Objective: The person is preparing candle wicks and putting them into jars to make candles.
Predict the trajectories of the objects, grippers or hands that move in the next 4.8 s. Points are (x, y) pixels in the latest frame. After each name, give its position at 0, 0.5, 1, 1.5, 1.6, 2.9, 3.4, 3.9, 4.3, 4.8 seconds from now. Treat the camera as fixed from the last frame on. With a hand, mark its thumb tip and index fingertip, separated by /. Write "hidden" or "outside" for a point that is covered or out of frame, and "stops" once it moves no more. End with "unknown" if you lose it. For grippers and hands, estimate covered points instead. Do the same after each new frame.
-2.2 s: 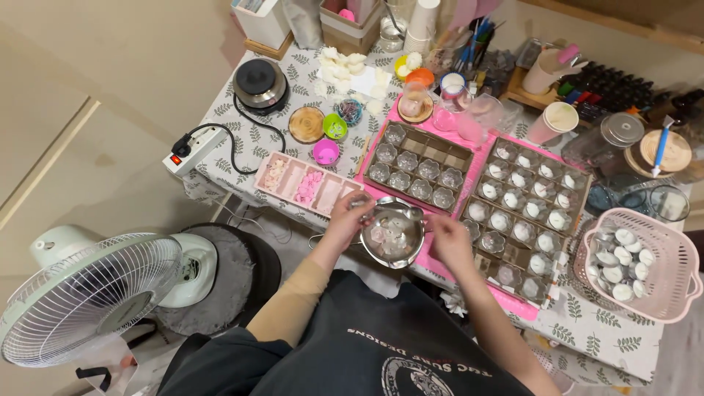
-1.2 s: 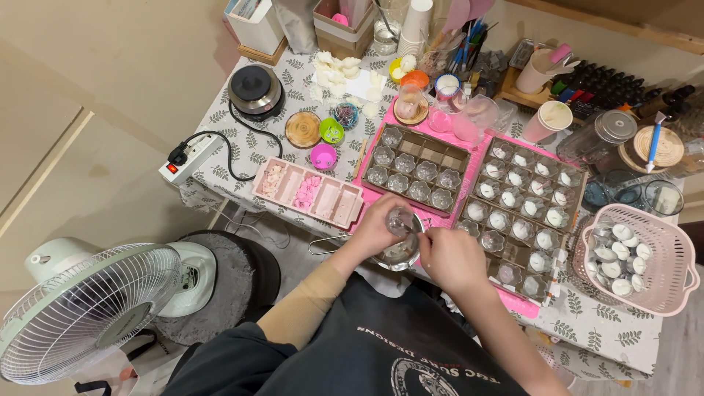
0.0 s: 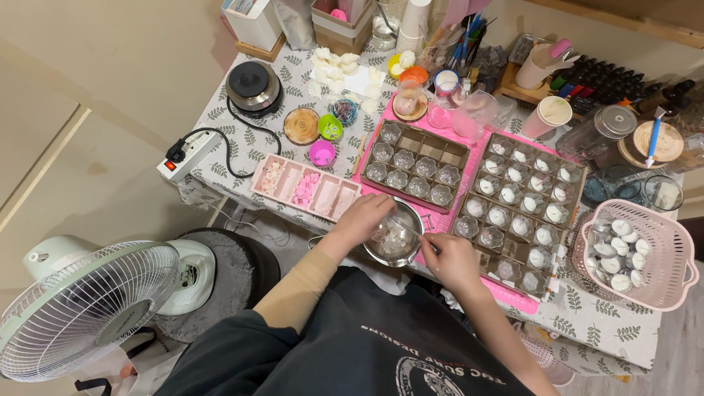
thin metal scraping tool: (409, 230) (406, 236) (468, 264) (538, 288) (540, 286) (552, 276) (552, 280) (495, 220) (438, 198) (402, 227)
small clear candle cup: (381, 221) (382, 222) (440, 219) (494, 258) (496, 258) hidden hidden hidden hidden hidden
small clear candle cup with pinkish wax: (506, 270) (506, 270) (506, 270) (506, 270) (506, 270) hidden hidden (479, 226) (402, 212) (387, 216)
left hand: (379, 221)/(391, 209) (382, 219)/(393, 209) (449, 232)/(444, 208) (480, 270)/(500, 244) (477, 270)/(498, 245) (503, 261)/(505, 257) (506, 257)/(505, 252) (471, 225)/(463, 212) (418, 229)/(414, 201) (393, 222)/(396, 201)
right hand: (421, 239)/(422, 239) (418, 242)/(421, 246) (473, 276)/(466, 276) (541, 309)/(529, 307) (542, 308)/(530, 306) (556, 302)/(543, 299) (555, 300)/(544, 298) (502, 236)/(495, 238) (451, 222)/(444, 227) (416, 242)/(419, 244)

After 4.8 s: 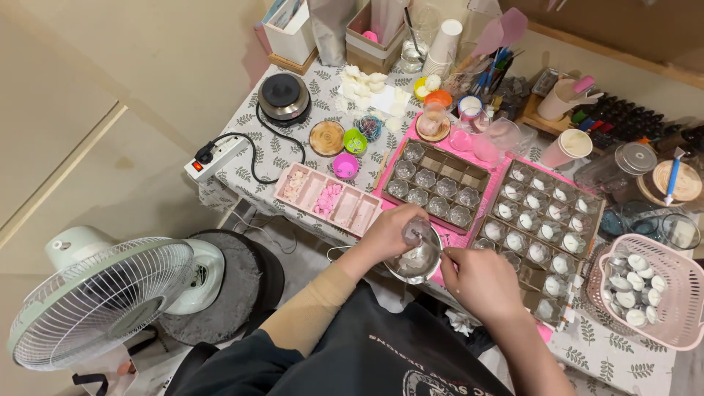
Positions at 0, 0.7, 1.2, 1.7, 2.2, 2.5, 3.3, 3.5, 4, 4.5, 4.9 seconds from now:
thin metal scraping tool: (431, 244) (432, 252) (440, 248) (438, 243) (451, 246) (450, 247) (435, 253) (432, 248) (457, 240) (451, 241) (462, 242)
small clear candle cup with pinkish wax: (416, 232) (421, 245) (426, 243) (428, 244) (435, 234) (434, 237) (427, 245) (425, 240) (421, 229) (432, 234) (432, 235)
left hand: (421, 239)/(426, 218) (421, 254)/(428, 236) (425, 254)/(435, 237) (419, 246)/(433, 231) (436, 242)/(445, 223) (438, 242)/(442, 219) (423, 247)/(435, 231) (438, 256)/(433, 230) (432, 247)/(440, 214) (442, 253)/(448, 220) (445, 256)/(449, 226)
right hand: (445, 260)/(447, 262) (440, 259)/(444, 265) (462, 271)/(459, 267) (460, 273)/(450, 249) (468, 265)/(457, 251) (468, 271)/(462, 264) (447, 264)/(433, 261) (446, 261)/(432, 261) (477, 255)/(459, 230) (466, 249)/(453, 223) (498, 217)/(482, 235)

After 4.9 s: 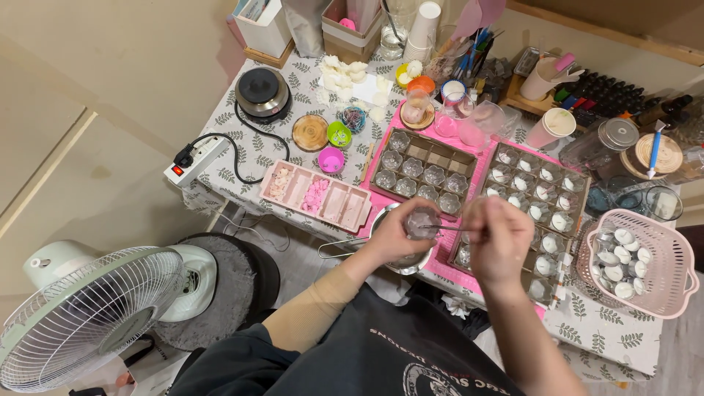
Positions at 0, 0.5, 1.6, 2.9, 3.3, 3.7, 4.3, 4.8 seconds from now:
thin metal scraping tool: (449, 229) (442, 237) (444, 238) (459, 231) (437, 242) (436, 242) (428, 248) (430, 236)
small clear candle cup with pinkish wax: (420, 223) (422, 230) (430, 236) (425, 226) (423, 231) (424, 239) (420, 242) (421, 233)
left hand: (435, 244)/(437, 213) (439, 250)/(439, 223) (450, 255)/(445, 229) (443, 244)/(437, 219) (432, 246)/(431, 221) (427, 247)/(433, 228) (420, 250)/(428, 232) (419, 239)/(425, 221)
right hand: (483, 201)/(469, 221) (526, 213)/(492, 247) (543, 207)/(502, 241) (507, 211)/(497, 215) (461, 257)/(459, 243) (468, 271)/(459, 251) (439, 259)/(432, 257) (443, 250)/(434, 242)

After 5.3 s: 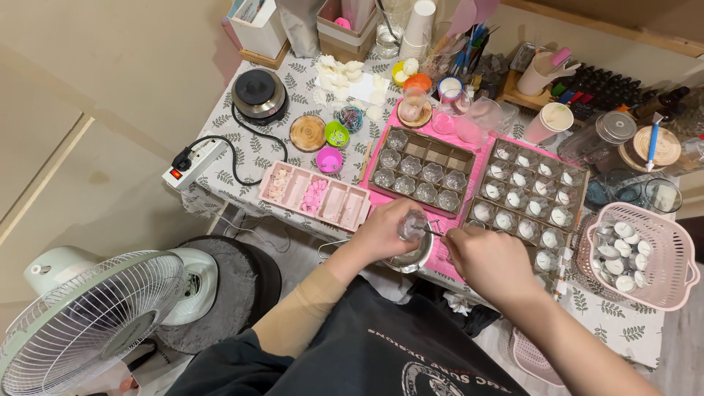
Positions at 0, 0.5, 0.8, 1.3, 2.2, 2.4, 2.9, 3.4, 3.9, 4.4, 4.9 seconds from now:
thin metal scraping tool: (433, 232) (419, 254) (419, 257) (420, 256) (435, 242) (436, 239) (437, 234) (443, 228) (431, 230) (432, 233) (425, 237)
small clear candle cup with pinkish wax: (412, 225) (412, 248) (411, 254) (412, 253) (420, 238) (418, 232) (417, 232) (416, 219) (420, 223) (414, 225) (410, 227)
left hand: (419, 239)/(421, 211) (412, 249)/(416, 234) (412, 256)/(416, 238) (412, 257)/(418, 242) (429, 259)/(435, 228) (429, 251)/(434, 226) (423, 250)/(426, 225) (424, 237)/(425, 210) (419, 230)/(428, 209) (415, 227)/(421, 208) (421, 237)/(423, 219)
right hand: (447, 244)/(455, 243) (429, 262)/(432, 268) (429, 260)/(431, 275) (431, 266)/(434, 266) (449, 250)/(446, 247) (451, 246)/(444, 236) (445, 243)/(454, 242) (455, 241)/(453, 236) (440, 243)/(446, 252) (444, 242)/(445, 250) (438, 248)/(438, 252)

